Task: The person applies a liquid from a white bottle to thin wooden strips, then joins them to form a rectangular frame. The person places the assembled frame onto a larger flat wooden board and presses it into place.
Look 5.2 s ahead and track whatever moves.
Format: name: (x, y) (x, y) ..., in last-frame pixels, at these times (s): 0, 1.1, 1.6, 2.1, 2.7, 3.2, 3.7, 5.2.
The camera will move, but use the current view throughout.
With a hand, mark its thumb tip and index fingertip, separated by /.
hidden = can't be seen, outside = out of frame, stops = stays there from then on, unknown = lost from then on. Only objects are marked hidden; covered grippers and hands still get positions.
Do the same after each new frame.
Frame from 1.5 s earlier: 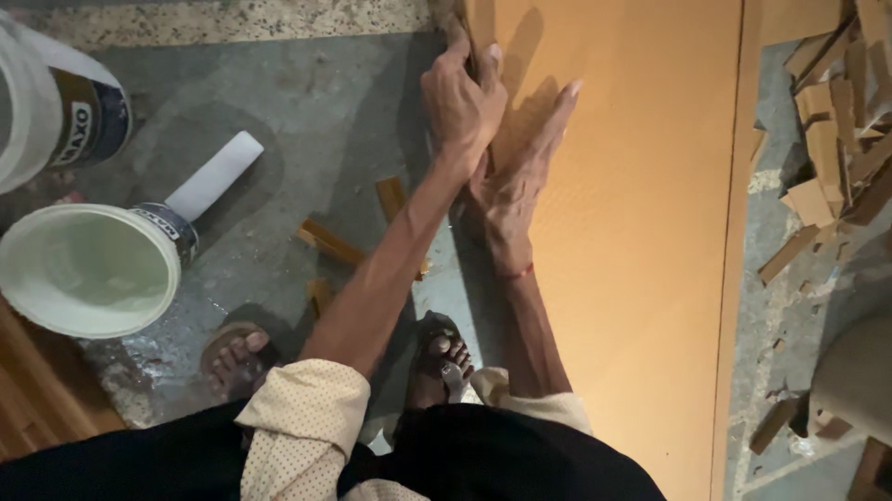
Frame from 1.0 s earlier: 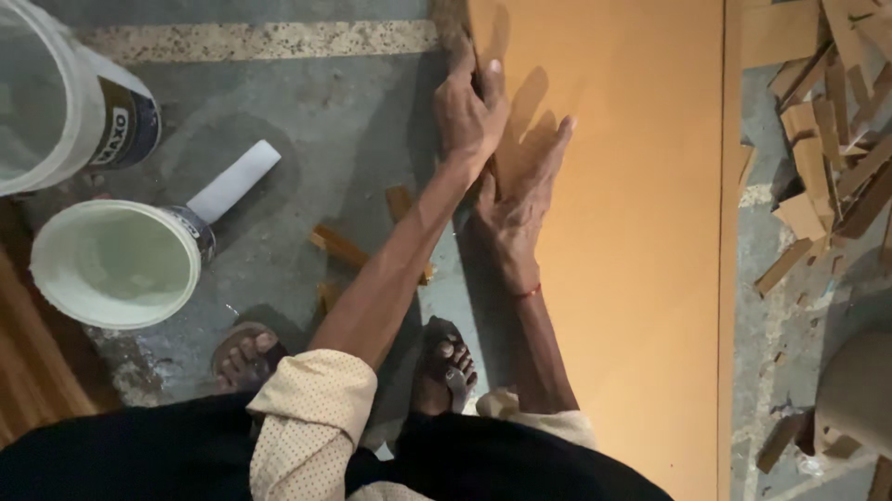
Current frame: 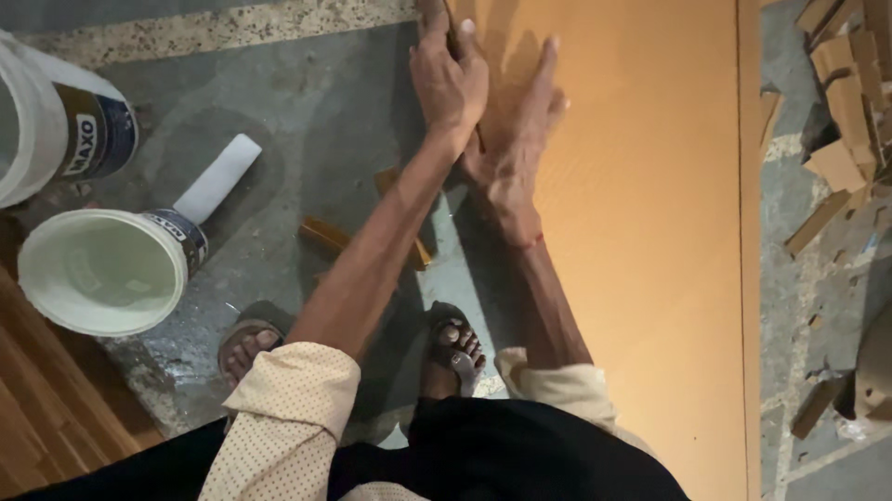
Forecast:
brown cardboard edge strip: (407, 223) (407, 223) (407, 223) (407, 223) (407, 223) (407, 223) (407, 223) (425, 190)
left hand: (467, 24)/outside (479, 60)/(459, 47) (480, 50)/outside outside outside (433, 49)/(401, 49) unknown
right hand: (460, 117)/(547, 55) (498, 161)/(564, 100) (501, 163)/(561, 96) (501, 155)/(562, 89) (504, 151)/(559, 88) (510, 150)/(556, 89) (512, 142)/(558, 84) (424, 203)/(431, 189)

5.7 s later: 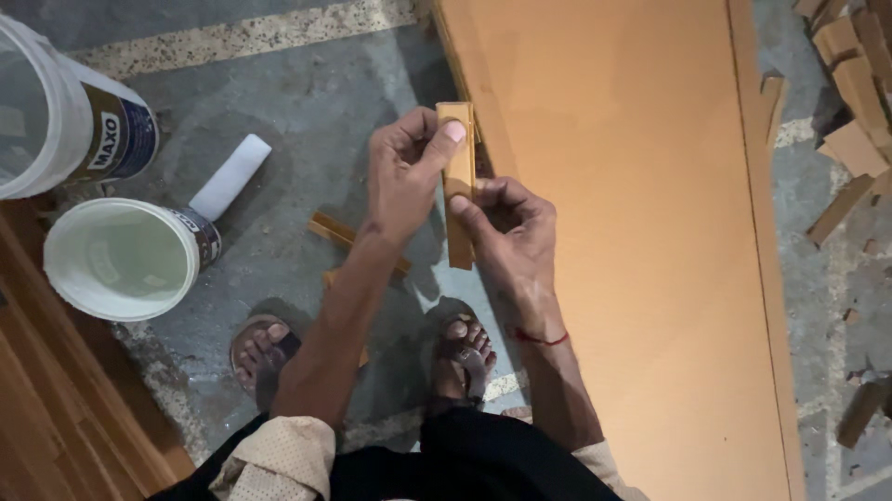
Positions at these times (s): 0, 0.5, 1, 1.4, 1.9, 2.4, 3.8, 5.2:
brown cardboard edge strip: (457, 184) (771, 21) outside outside outside outside outside outside
left hand: (459, 124)/(463, 137) (537, 57)/(550, 54) (626, 108)/(625, 99) (635, 153)/(629, 79) (600, 77)/(596, 5) (607, 76)/(601, 16) (622, 67)/(610, 15) (609, 68)/(609, 12)
right hand: (456, 204)/(463, 194) (675, 218)/(615, 148) (692, 154)/(688, 146) (807, 112)/(797, 85) outside outside outside outside

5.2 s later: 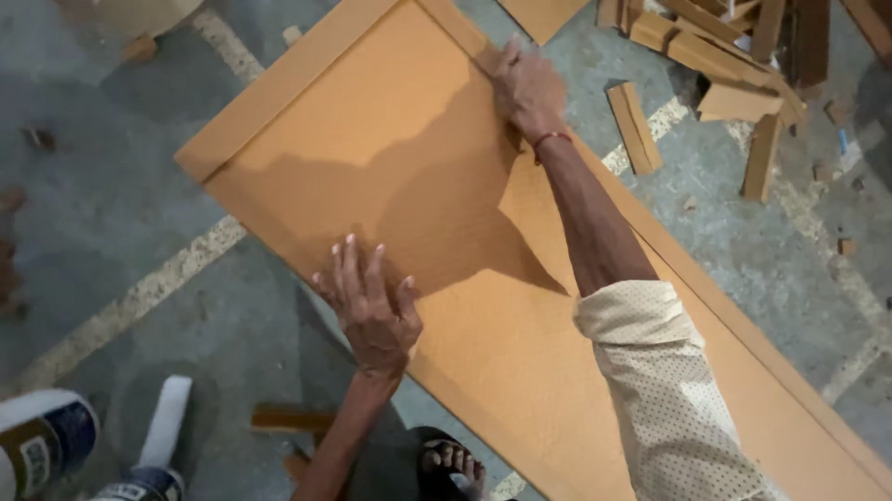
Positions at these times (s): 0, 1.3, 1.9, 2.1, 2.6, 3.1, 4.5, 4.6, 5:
brown cardboard edge strip: (491, 61) (516, 90) (478, 46) (485, 54) (493, 46) (465, 20) (506, 22) (502, 25) (496, 21)
left hand: (410, 273)/(379, 243) (348, 283)/(316, 275) (351, 279)/(322, 272) (353, 282)/(325, 273) (355, 277)/(324, 272) (354, 278)/(327, 272) (333, 261)/(274, 248) (322, 254)/(266, 240) (307, 241)/(252, 230)
right hand: (513, 35)/(514, 71) (505, 85)/(529, 98) (495, 35)/(511, 71) (502, 27)/(510, 68) (507, 28)/(514, 75) (481, 7)/(491, 44) (521, 10)/(528, 33) stops

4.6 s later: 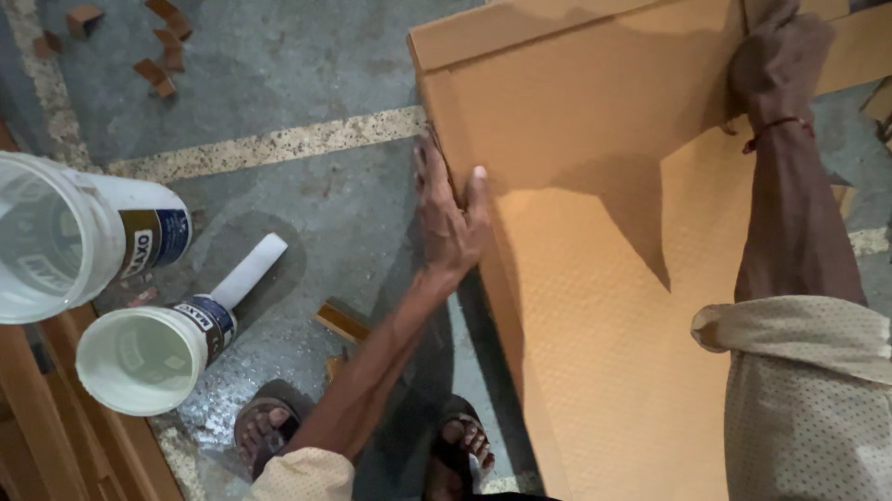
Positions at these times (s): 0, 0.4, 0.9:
brown cardboard edge strip: (754, 17) (756, 9) outside
left hand: (481, 172)/(431, 130) (474, 151)/(424, 113) (485, 143)/(434, 112)
right hand: (789, 10)/(774, 41) (786, 6)/(770, 39) outside/(771, 36)

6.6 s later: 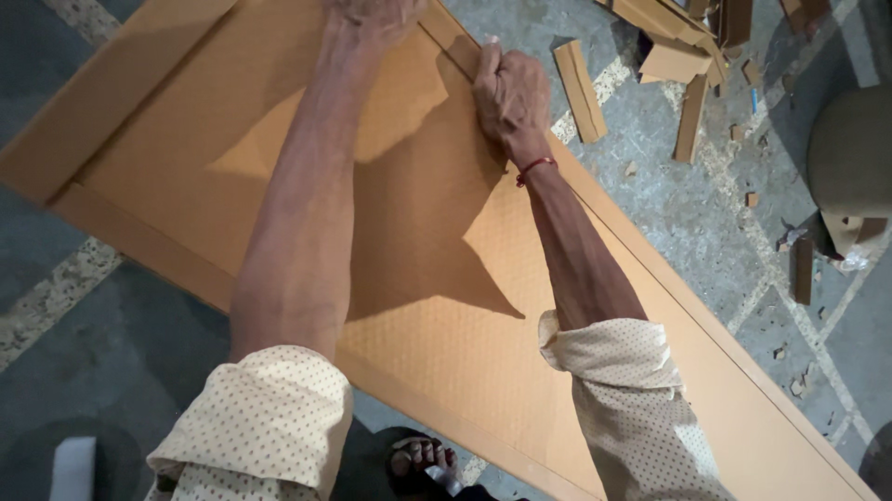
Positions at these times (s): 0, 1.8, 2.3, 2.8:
brown cardboard edge strip: (460, 47) (447, 42) (444, 39) hidden
right hand: (492, 36)/(497, 78) (471, 28)/(480, 69) (462, 27)/(468, 39) (467, 10)/(474, 23)

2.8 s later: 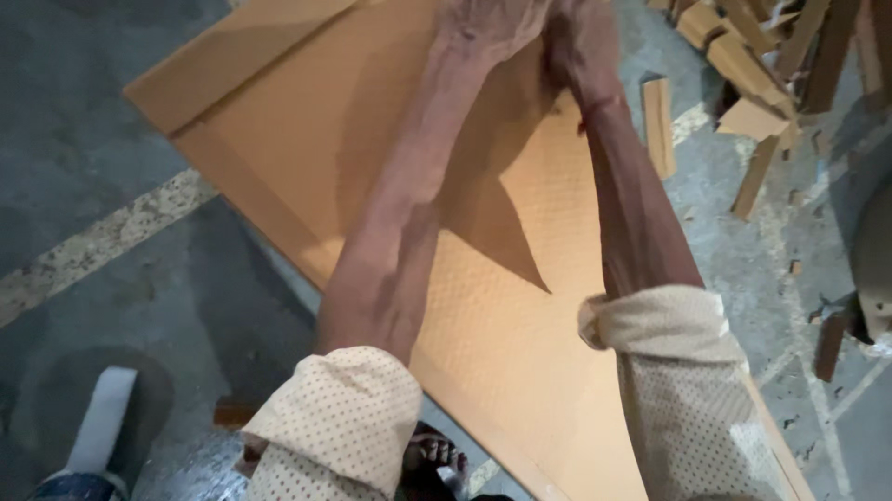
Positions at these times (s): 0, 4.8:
left hand: (532, 8)/(526, 3) (494, 26)/(518, 5)
right hand: (569, 9)/(570, 24) (587, 15)/(591, 36)

